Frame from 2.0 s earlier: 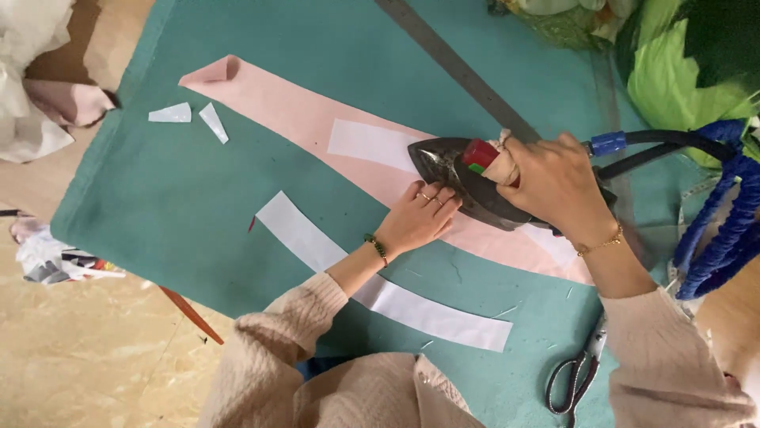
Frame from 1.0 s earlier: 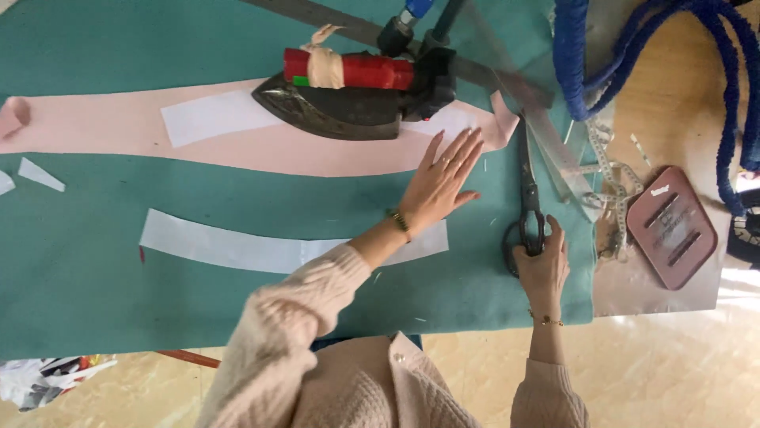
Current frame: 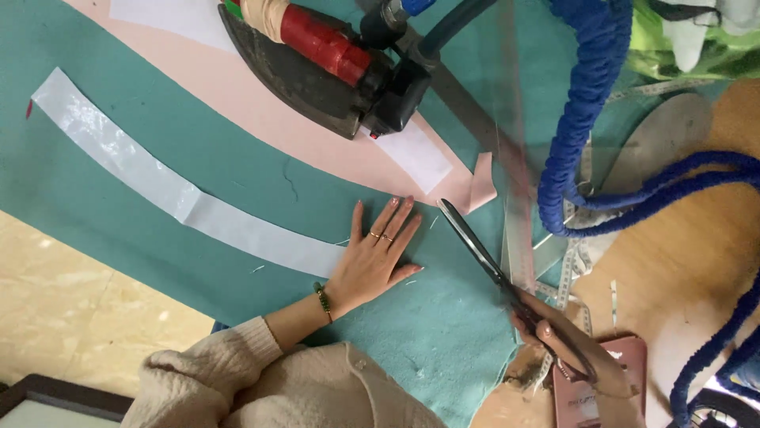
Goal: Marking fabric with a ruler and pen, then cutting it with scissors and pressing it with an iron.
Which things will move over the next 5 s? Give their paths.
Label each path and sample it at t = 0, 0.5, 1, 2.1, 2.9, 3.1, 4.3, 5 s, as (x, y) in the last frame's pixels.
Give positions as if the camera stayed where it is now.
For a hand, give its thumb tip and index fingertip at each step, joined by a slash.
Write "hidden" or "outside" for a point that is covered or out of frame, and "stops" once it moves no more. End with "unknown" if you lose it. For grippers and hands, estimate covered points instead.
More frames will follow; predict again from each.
large black tailor's scissors: (508, 289) (508, 270) (498, 262) (497, 262) (497, 259) (497, 259) (496, 257) (473, 341)
left hand: (426, 268)/(420, 216) (425, 260)/(411, 201) (426, 260)/(421, 205) (426, 260)/(421, 205) (426, 260)/(421, 205) (426, 260)/(420, 205) (426, 260)/(420, 206) (424, 239)/(420, 183)
right hand: (544, 330)/(523, 296) (541, 304)/(511, 271) (513, 292)/(489, 266) (510, 295)/(490, 262) (507, 289)/(492, 257) (510, 290)/(493, 257) (508, 291)/(493, 252) (484, 360)/(465, 334)

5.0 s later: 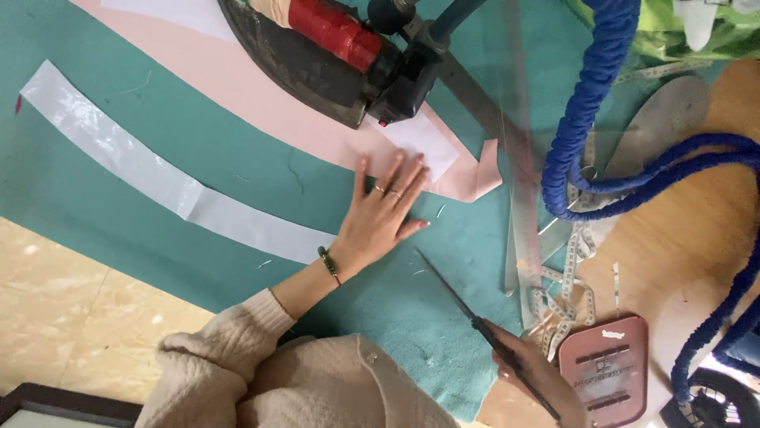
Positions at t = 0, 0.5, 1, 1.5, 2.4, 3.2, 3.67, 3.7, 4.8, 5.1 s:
large black tailor's scissors: (482, 327) (506, 287) (493, 257) (488, 248) (493, 244) (497, 237) (499, 237) (499, 239) (488, 303) (501, 292)
left hand: (433, 227)/(428, 171) (419, 228)/(421, 193) (415, 210)/(405, 164) (415, 210)/(414, 169) (416, 209)/(412, 171) (416, 209)/(412, 173) (416, 211)/(411, 173) (415, 211)/(410, 173) (392, 252)/(395, 223) (432, 228)/(429, 174)
right hand: (493, 345)/(474, 320) (536, 317)/(496, 317) (517, 286)/(475, 256) (507, 275)/(476, 246) (502, 274)/(486, 237) (508, 275)/(497, 231) (509, 278)/(497, 234) (511, 280)/(498, 237) (488, 327)/(488, 297) (526, 334)/(503, 291)

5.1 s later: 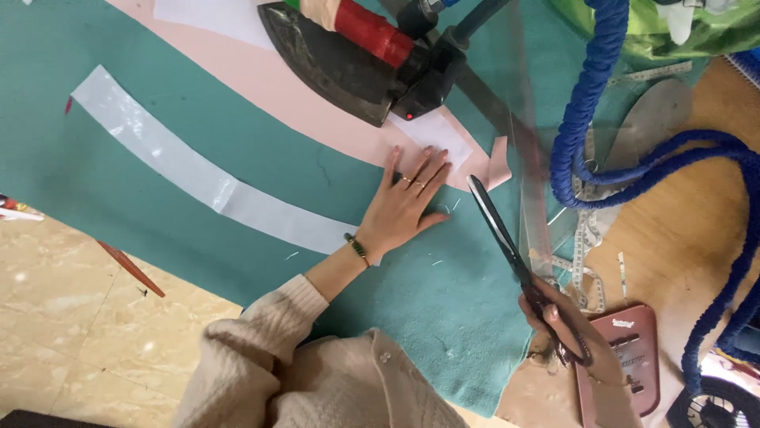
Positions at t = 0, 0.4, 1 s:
large black tailor's scissors: (522, 272) (529, 257) (523, 246)
left hand: (454, 216)/(451, 165) (445, 223)/(447, 202) (447, 215)/(449, 185)
right hand: (549, 309)/(523, 273) (562, 288)/(533, 260) (548, 272)/(522, 247)

